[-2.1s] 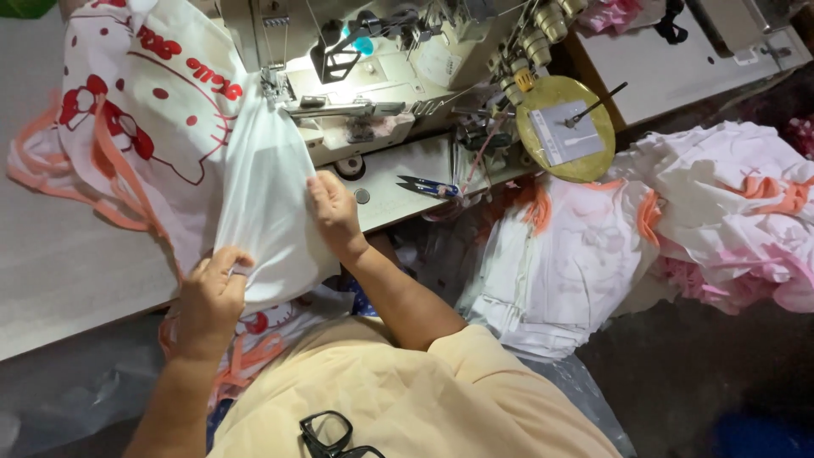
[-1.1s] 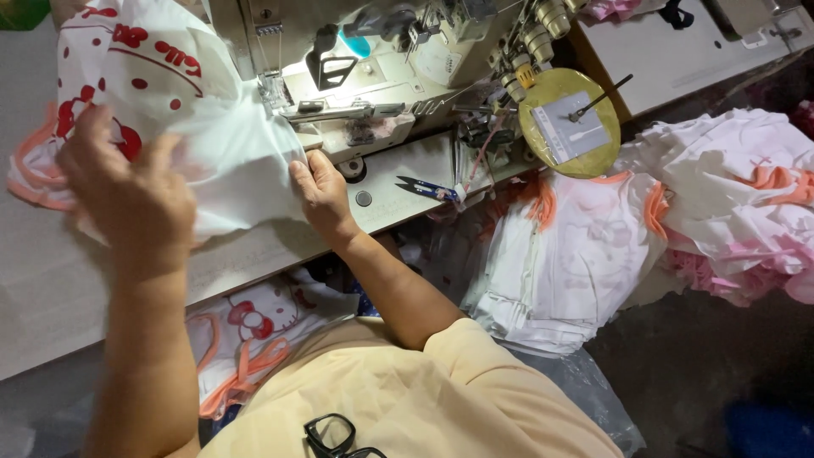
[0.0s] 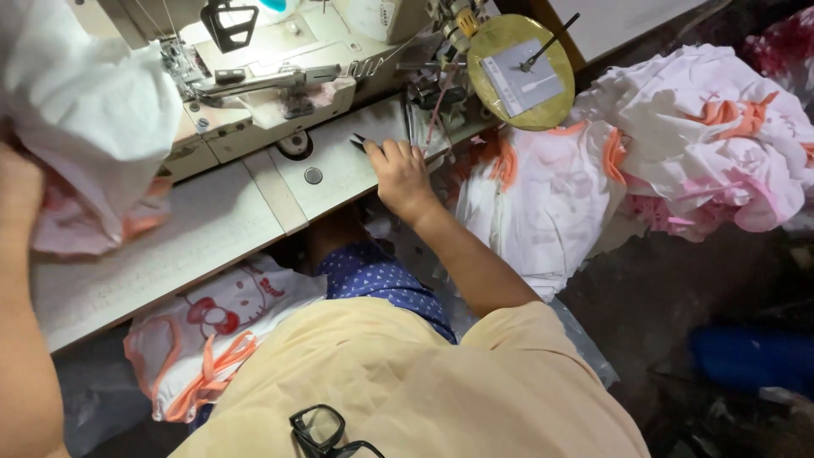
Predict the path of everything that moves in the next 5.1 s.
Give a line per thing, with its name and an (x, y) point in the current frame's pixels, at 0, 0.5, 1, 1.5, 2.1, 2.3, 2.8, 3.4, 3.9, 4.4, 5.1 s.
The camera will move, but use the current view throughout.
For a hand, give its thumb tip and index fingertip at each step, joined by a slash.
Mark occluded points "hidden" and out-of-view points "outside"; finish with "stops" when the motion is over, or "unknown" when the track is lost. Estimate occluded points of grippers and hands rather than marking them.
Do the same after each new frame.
white Hello Kitty top with orange trim: (223, 318) (223, 318) (204, 322) (223, 325) (72, 234) (132, 200) (155, 199) (112, 204) (153, 160) (120, 160) (115, 137)
blue thread snips: (378, 151) (415, 109) (421, 114) stops
right hand: (384, 163)/(368, 144) (404, 118)/(400, 106) (250, 314)/(235, 320) (254, 328)/(237, 322) (188, 132)/(190, 131) (173, 106)/(164, 86) (224, 121)/(211, 120) (225, 153)/(221, 172) (229, 131)/(238, 155) (219, 134)/(241, 159) (223, 143)/(233, 156)

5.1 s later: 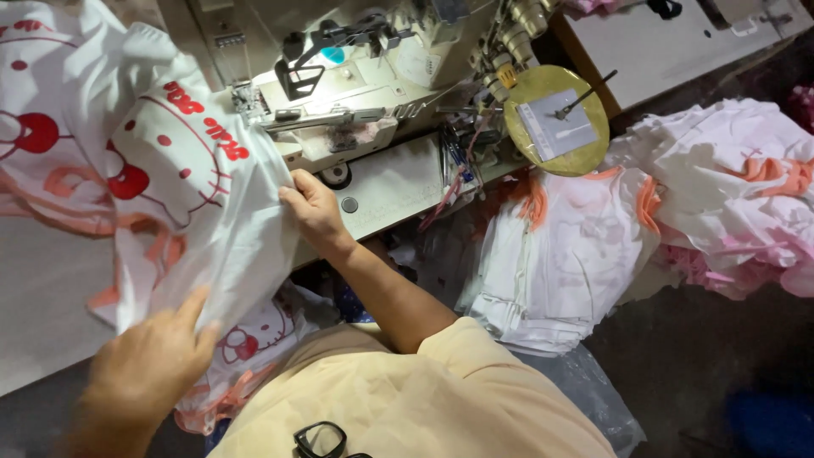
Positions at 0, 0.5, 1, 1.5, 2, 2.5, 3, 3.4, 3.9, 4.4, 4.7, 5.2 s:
white Hello Kitty top with orange trim: (197, 184) (208, 210) (203, 207) (194, 186) (188, 185) (180, 172) (157, 147) (133, 137) (110, 121) stops
white Hello Kitty top with orange trim: (248, 347) (248, 347) (248, 347) (248, 347) (248, 347) (248, 347) (248, 347) (248, 347) (248, 347) (248, 347) (248, 368) (223, 368)
left hand: (213, 319)/(210, 277) (221, 295)/(236, 261) (227, 298)/(236, 267) (208, 284)/(227, 238) (208, 282)/(229, 249) (174, 239)/(205, 202) (106, 155)/(140, 122) (272, 189)/(272, 163) (245, 213)/(253, 196) (219, 385)/(227, 361) (230, 379)/(235, 370) (144, 374)/(128, 371)
right hand: (282, 188)/(289, 199) (311, 215)/(318, 197) (295, 217)/(316, 236) (299, 198)/(291, 188) (298, 202)/(298, 216) (284, 181)/(294, 200) (277, 177)/(281, 196) (279, 171)/(276, 190) (285, 190)/(282, 198) (308, 313)/(307, 318) (286, 345)/(271, 349) (307, 309)/(311, 305)

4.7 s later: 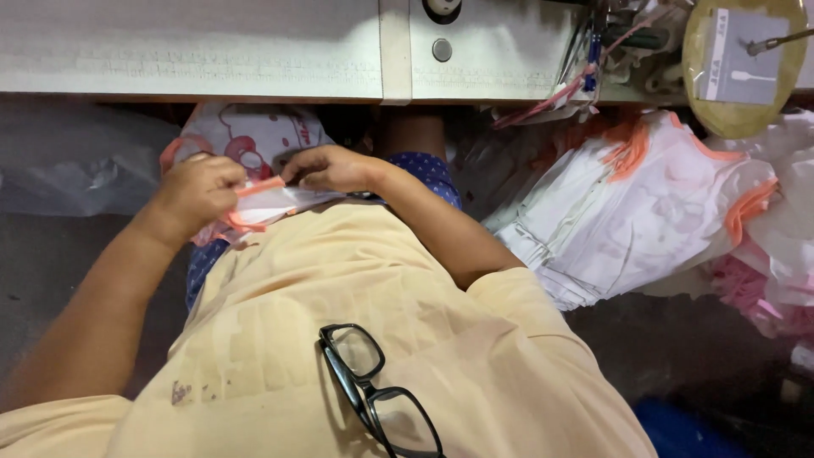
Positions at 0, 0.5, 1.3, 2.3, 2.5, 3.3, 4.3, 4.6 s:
white Hello Kitty top with orange trim: (267, 184) (259, 154) outside outside outside outside outside outside
left hand: (234, 194)/(241, 187) (142, 135)/(123, 121) outside outside outside outside (275, 54)/(276, 44) (261, 72)/(270, 63)
right hand: (305, 184)/(288, 180) (353, 147)/(356, 146) outside outside outside outside outside outside

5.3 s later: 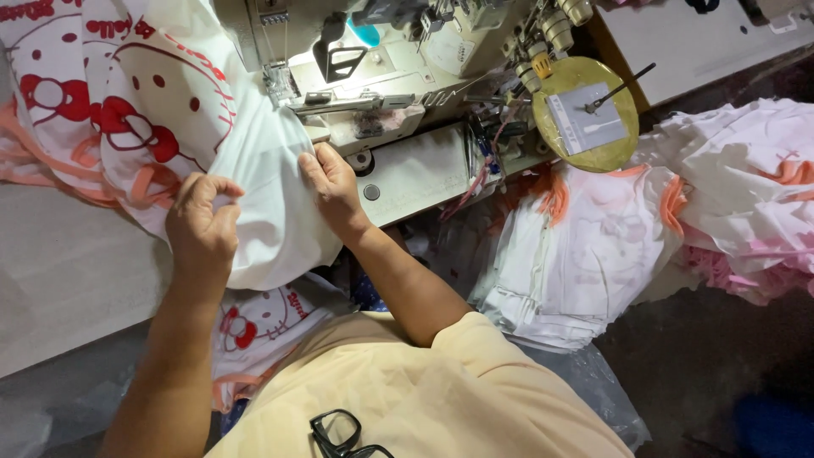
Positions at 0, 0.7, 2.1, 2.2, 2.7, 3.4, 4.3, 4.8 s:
white Hello Kitty top with orange trim: (203, 140) (193, 107) hidden hidden hidden (85, 66) stops
white Hello Kitty top with orange trim: (254, 331) (254, 331) (254, 331) (254, 331) (252, 347) (263, 217) (269, 210) (227, 200)
left hand: (229, 211)/(235, 202) (152, 107)/(175, 98) (113, 248)/(119, 240) (178, 313)/(198, 292) (243, 337)/(244, 343) (252, 121)/(249, 80) (271, 102)/(283, 106) (310, 145)/(280, 98)
right hand: (307, 153)/(302, 166) (300, 150)/(310, 173) (311, 278)/(318, 282) (313, 294)/(319, 297) (283, 334)/(278, 326) (287, 137)/(283, 96) (308, 144)/(303, 163) (312, 145)/(308, 165)

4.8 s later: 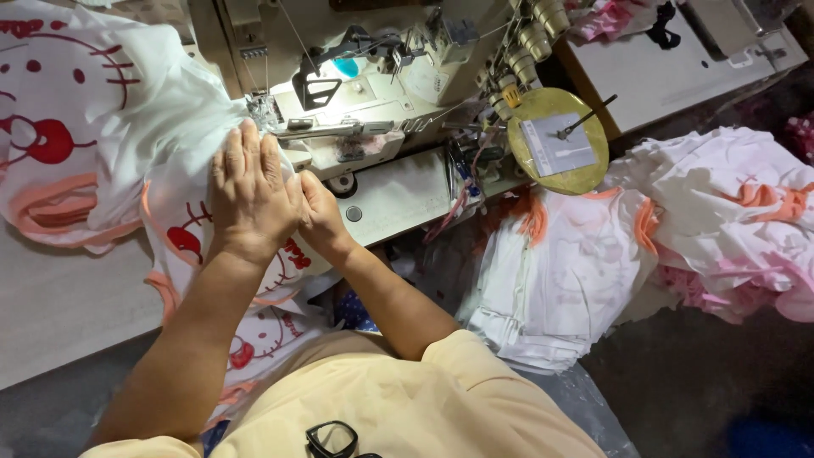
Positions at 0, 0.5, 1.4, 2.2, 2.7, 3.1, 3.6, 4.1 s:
white Hello Kitty top with orange trim: (210, 235) (233, 227) (206, 208) (190, 182) (217, 199) (210, 192) (195, 187) (187, 161)
left hand: (294, 180)/(266, 137) (236, 248)/(232, 221) (119, 209)/(139, 185) (219, 292)/(216, 275) (198, 314)/(203, 299) (201, 307)/(212, 295) (198, 269)/(214, 258) (164, 217)/(181, 200)
right hand: (297, 179)/(293, 198) (301, 178)/(298, 185) (291, 187)/(305, 208) (294, 183)/(289, 202) (306, 207)/(309, 197) (306, 202)/(293, 202) (292, 185)/(286, 195) (285, 181)/(295, 202)

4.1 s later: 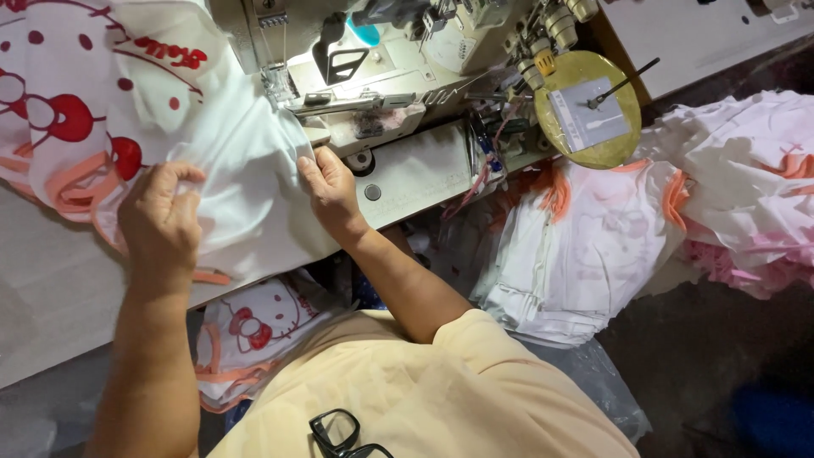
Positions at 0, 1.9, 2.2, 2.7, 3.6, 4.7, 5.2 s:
white Hello Kitty top with orange trim: (203, 140) hidden hidden (80, 113) stops
white Hello Kitty top with orange trim: (254, 331) (254, 331) (253, 364) (228, 365) (272, 240) (275, 230) (281, 235)
left hand: (181, 198)/(197, 180) (167, 318)/(171, 310) (263, 348)/(255, 353) (131, 321)/(122, 314) (262, 130)/(252, 94) (260, 128)/(269, 111) (260, 123)/(281, 119)
right hand: (303, 159)/(314, 180) (316, 304)/(317, 310) (305, 339)/(292, 336) (332, 269)/(346, 264) (296, 154)/(295, 102) (312, 144)/(314, 131) (302, 144)/(296, 164)

